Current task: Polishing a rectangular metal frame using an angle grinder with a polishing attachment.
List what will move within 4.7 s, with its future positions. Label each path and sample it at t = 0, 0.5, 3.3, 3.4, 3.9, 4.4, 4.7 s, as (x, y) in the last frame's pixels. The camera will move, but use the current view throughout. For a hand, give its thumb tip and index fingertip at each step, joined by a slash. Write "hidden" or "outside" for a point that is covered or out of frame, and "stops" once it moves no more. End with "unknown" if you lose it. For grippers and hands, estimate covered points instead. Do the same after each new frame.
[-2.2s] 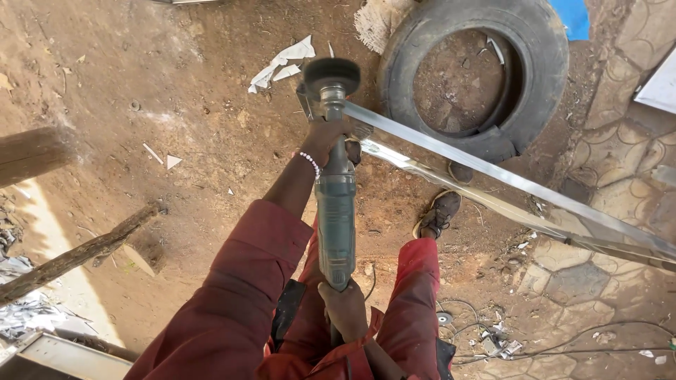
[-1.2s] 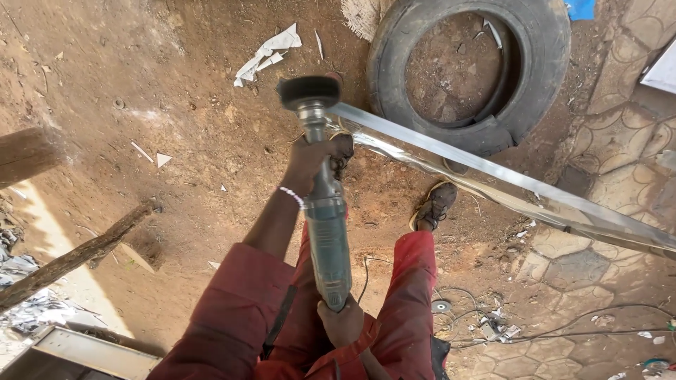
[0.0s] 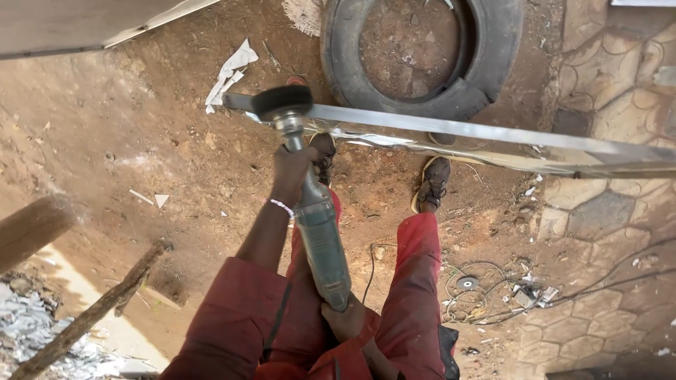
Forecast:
teal angle grinder with black polishing wheel: (315, 211) (328, 221) (421, 220) (432, 218) (534, 252) (488, 237) (476, 244)
left hand: (317, 156)/(308, 152) (337, 169)/(330, 160) (479, 189)/(469, 179) (493, 185)/(483, 177) (564, 203)/(547, 186) (503, 185)/(490, 176) (489, 182)/(470, 171)
right hand: (324, 305)/(333, 303) (330, 311)/(334, 307) (388, 312)/(388, 310) (394, 303)/(398, 302) (502, 340)/(497, 330) (474, 354)/(475, 341) outside/(473, 357)

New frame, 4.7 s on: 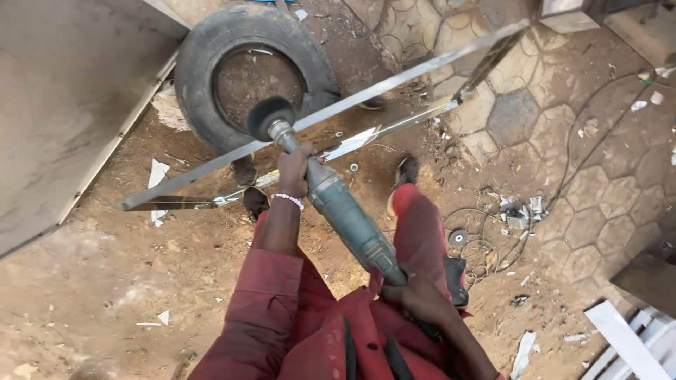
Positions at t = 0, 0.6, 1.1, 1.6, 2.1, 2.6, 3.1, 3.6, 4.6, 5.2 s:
teal angle grinder with black polishing wheel: (331, 195) (396, 165) (385, 169) (376, 173) (354, 177) (356, 178) (358, 179) (371, 180) (465, 140) (536, 106)
left hand: (316, 149)/(305, 150) (379, 118)/(370, 126) (371, 128)/(358, 128) (364, 130)/(349, 135) (335, 138)/(323, 144) (333, 139)/(316, 147) (349, 137)/(330, 141) (360, 137)/(341, 141) (455, 86)/(442, 95) (532, 60)/(520, 61)
right hand: (389, 292)/(386, 281) (450, 262)/(452, 251) (436, 231)/(427, 230) (442, 253)/(451, 241) (413, 249)/(426, 236) (417, 253)/(430, 232) (408, 260)/(422, 243) (421, 243)/(438, 241) (496, 223)/(497, 225) (549, 188)/(556, 192)

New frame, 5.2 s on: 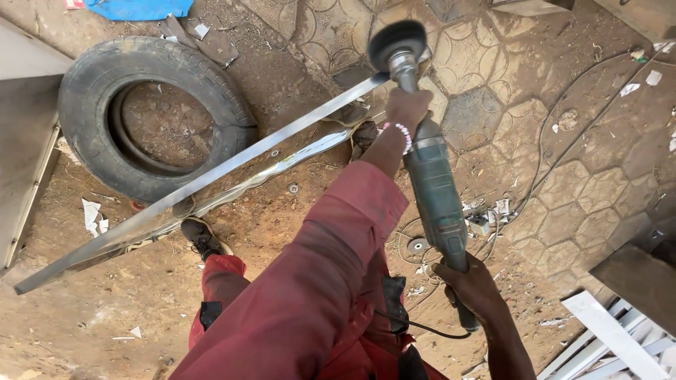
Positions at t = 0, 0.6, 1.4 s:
teal angle grinder with black polishing wheel: (429, 167) (385, 196) (227, 245)
left hand: (428, 104)/(419, 101) (379, 137)/(373, 138) (192, 210)/(191, 211)
right hand: (433, 271)/(443, 274) (407, 306)/(416, 306) (295, 314)/(316, 282)

